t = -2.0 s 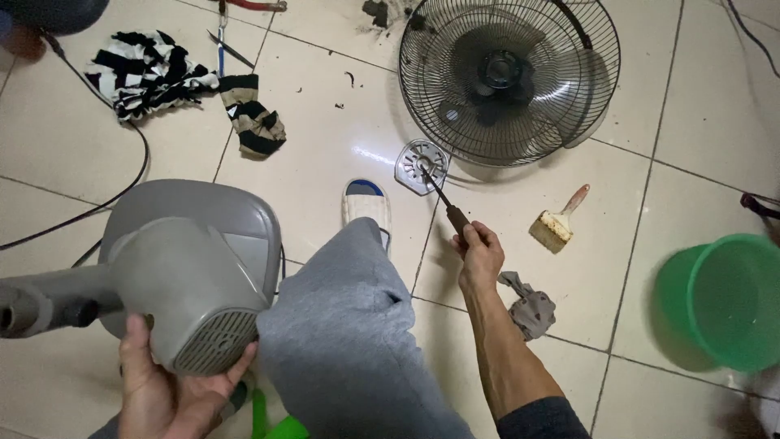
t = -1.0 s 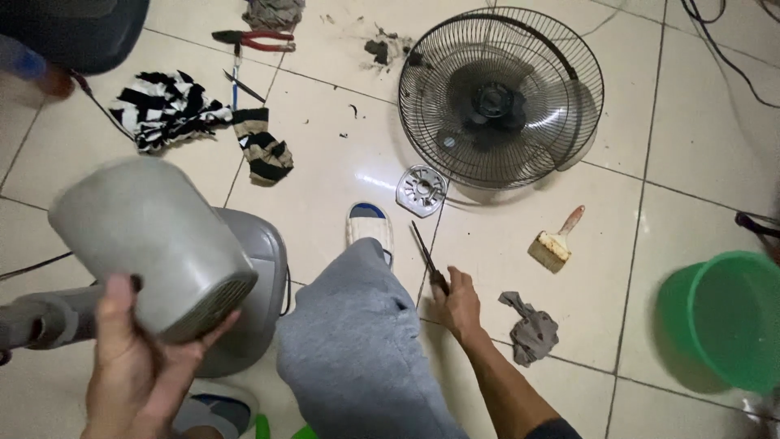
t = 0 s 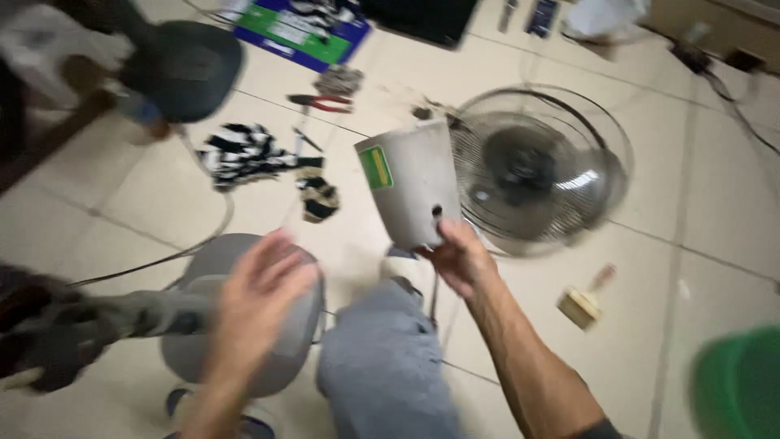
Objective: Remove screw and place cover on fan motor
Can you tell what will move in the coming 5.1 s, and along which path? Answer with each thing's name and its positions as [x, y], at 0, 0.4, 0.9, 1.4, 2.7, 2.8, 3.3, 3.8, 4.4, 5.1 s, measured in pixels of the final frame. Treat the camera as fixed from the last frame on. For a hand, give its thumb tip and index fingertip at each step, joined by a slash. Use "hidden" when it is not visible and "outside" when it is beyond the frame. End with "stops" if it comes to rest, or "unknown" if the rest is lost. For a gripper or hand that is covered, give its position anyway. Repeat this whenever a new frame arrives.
grey plastic motor cover: [412, 183] [543, 185] [473, 170] stops
grey pedestal fan stand with motor: [140, 313] [140, 313] [140, 313] [124, 345] [96, 361] [95, 362] [101, 353] [112, 349] [117, 349] [186, 316]
left hand: [308, 273]/[284, 235] [190, 338]/[196, 347] [114, 359]/[115, 339] outside outside outside outside outside outside [206, 309]/[128, 311]
right hand: [442, 226]/[426, 205] [529, 206]/[577, 199] [531, 193]/[558, 195] [299, 322]/[282, 272] [56, 391]/[76, 309] [66, 391]/[87, 301] [116, 344]/[141, 319] [123, 343]/[140, 322] [120, 349]/[142, 328] [180, 312]/[196, 270]

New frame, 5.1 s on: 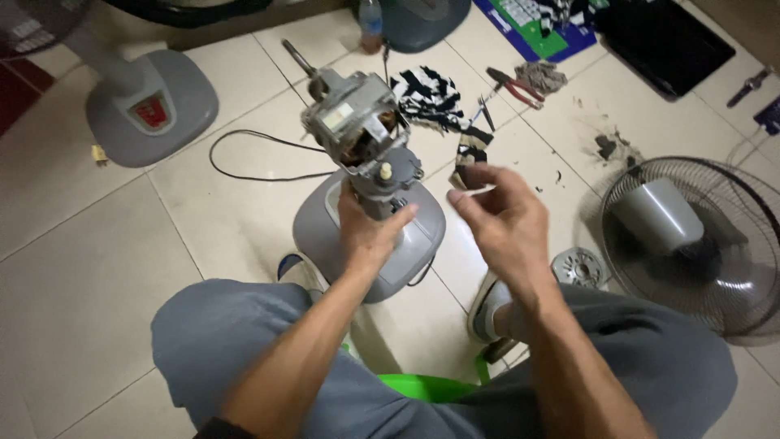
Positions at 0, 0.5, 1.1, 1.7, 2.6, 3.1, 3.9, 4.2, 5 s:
grey pedestal fan stand with motor: [378, 201] [377, 201] [371, 195] [375, 192] [378, 191] [375, 185] [360, 183] stops
left hand: [418, 204]/[351, 173] [410, 214]/[355, 173] [402, 200]/[375, 174] [383, 180]/[360, 136] [392, 178]/[361, 127] [396, 170]/[364, 128] [380, 177]/[355, 124] [369, 178]/[347, 121] [387, 180]/[351, 113]
right hand: [443, 193]/[463, 168] [520, 186]/[532, 171] [493, 204]/[506, 187] [393, 202]/[410, 203] [387, 203]/[406, 202] [387, 198]/[396, 208] [360, 205]/[425, 137] [379, 182]/[426, 138] [381, 206]/[421, 159]

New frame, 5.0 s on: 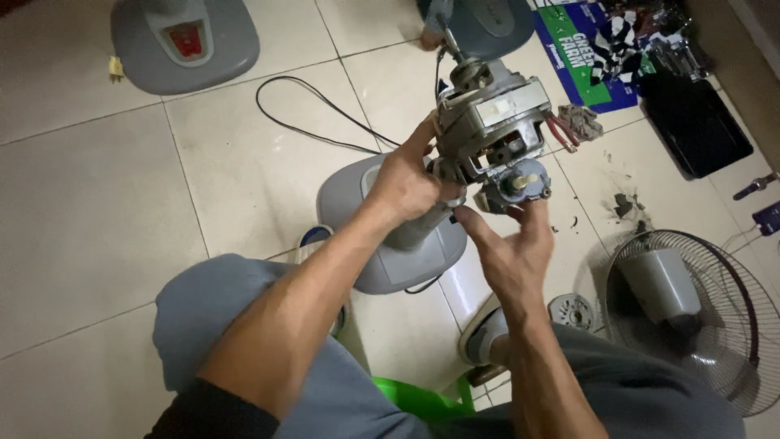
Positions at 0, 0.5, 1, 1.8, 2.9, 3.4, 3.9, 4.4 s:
left hand: [468, 191]/[447, 113] [460, 186]/[454, 122] [410, 88]/[415, 105] [440, 12]/[450, 24] [433, 30]/[433, 45] [432, 34]/[432, 59] [414, 43]/[411, 41] [422, 25]/[416, 18]
right hand: [456, 215]/[509, 180] [440, 199]/[458, 205] [455, 211]/[469, 206] [495, 185]/[562, 136] [450, 215]/[532, 174] [552, 158]/[596, 120] [537, 172]/[592, 119] [524, 186]/[582, 143]

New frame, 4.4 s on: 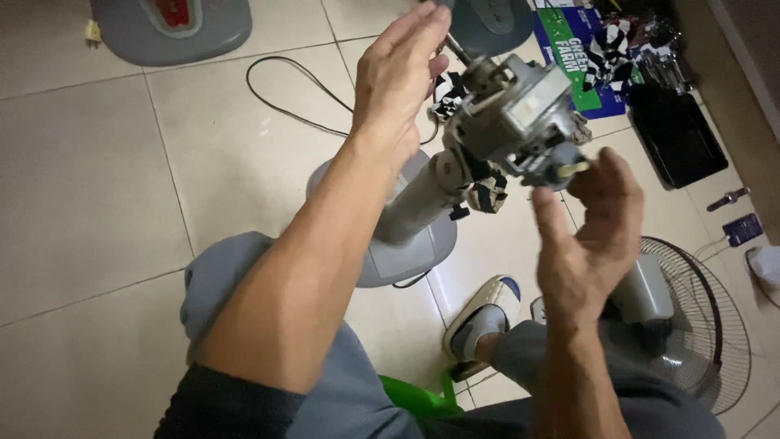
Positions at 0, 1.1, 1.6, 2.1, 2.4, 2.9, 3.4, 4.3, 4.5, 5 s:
grey pedestal fan stand with motor: [444, 178] [431, 178] [429, 179] [444, 173] [442, 184] [434, 186] [450, 192] [449, 163] [447, 153] [475, 150]
left hand: [446, 12]/[435, 5] [449, 1]/[459, 8] [436, 131]/[461, 122] [449, 145]/[473, 116] [454, 170]/[466, 136] [442, 169]/[466, 143] [468, 198]/[476, 155] [487, 152]/[465, 150] [495, 155]/[461, 137] [484, 153]/[463, 127]
right hand: [539, 191]/[602, 151] [518, 171]/[568, 148] [528, 194]/[579, 140] [585, 175]/[602, 139] [584, 182]/[607, 99] [532, 232]/[573, 183] [487, 218]/[491, 216] [514, 141]/[503, 122] [506, 125]/[495, 115] [527, 181]/[530, 169]

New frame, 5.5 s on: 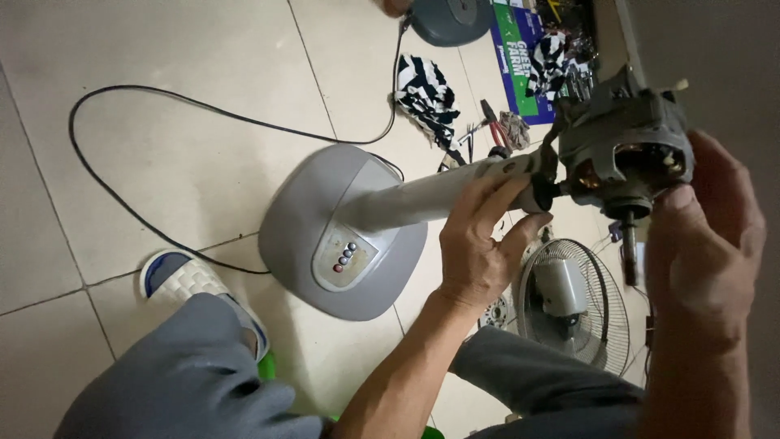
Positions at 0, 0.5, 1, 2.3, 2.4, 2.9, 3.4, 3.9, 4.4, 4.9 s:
grey pedestal fan stand with motor: [506, 185] [506, 187] [514, 186] [578, 229] [582, 227] [576, 227] [527, 211] [494, 197] [502, 170] [503, 167]
left hand: [543, 215]/[524, 178] [545, 217]/[524, 178] [548, 222]/[527, 165] [536, 226]/[526, 197] [543, 221]/[533, 190] [528, 215]/[520, 188] [522, 216]/[510, 177] [519, 143]/[513, 116] [533, 154]/[544, 122] [522, 116]/[542, 59]
right hand: [669, 197]/[678, 130] [668, 185]/[685, 139] [666, 176]/[690, 159] [662, 186]/[705, 154] [657, 187]/[703, 174] [664, 188]/[701, 145] [674, 263]/[675, 154] [466, 191]/[493, 174] [468, 183]/[483, 169] [590, 227]/[590, 183]

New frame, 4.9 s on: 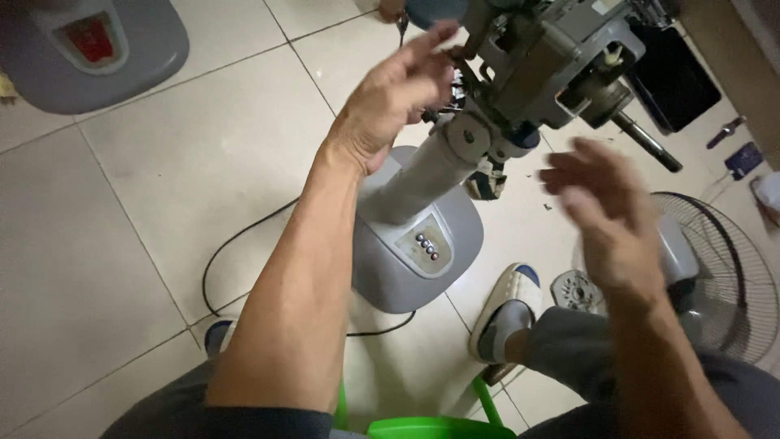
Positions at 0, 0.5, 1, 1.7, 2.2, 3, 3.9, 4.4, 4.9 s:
wooden-handled screwdriver: [497, 372] [497, 372] [497, 372] [497, 372] [497, 372] [497, 372] [565, 358] [566, 338] [568, 295]
grey pedestal fan stand with motor: [453, 149] [443, 153] [447, 146] [457, 150] [441, 153] [415, 179] [442, 190] [453, 186] [446, 181]
left hand: [446, 95]/[461, 27] [426, 21]/[445, 2] [421, 76]/[440, 56] [495, 177]/[462, 129] [499, 149]/[444, 124] [441, 164]/[439, 116] [480, 179]/[460, 141] [496, 183]/[481, 143] [492, 192]/[467, 155]
right hand: [566, 188]/[568, 136] [674, 138]/[669, 145] [646, 162]/[653, 171] [427, 218]/[470, 171] [414, 183]/[436, 153] [546, 341]/[554, 343] [543, 371]/[540, 375] [688, 407]/[661, 419] [575, 356]/[573, 317]

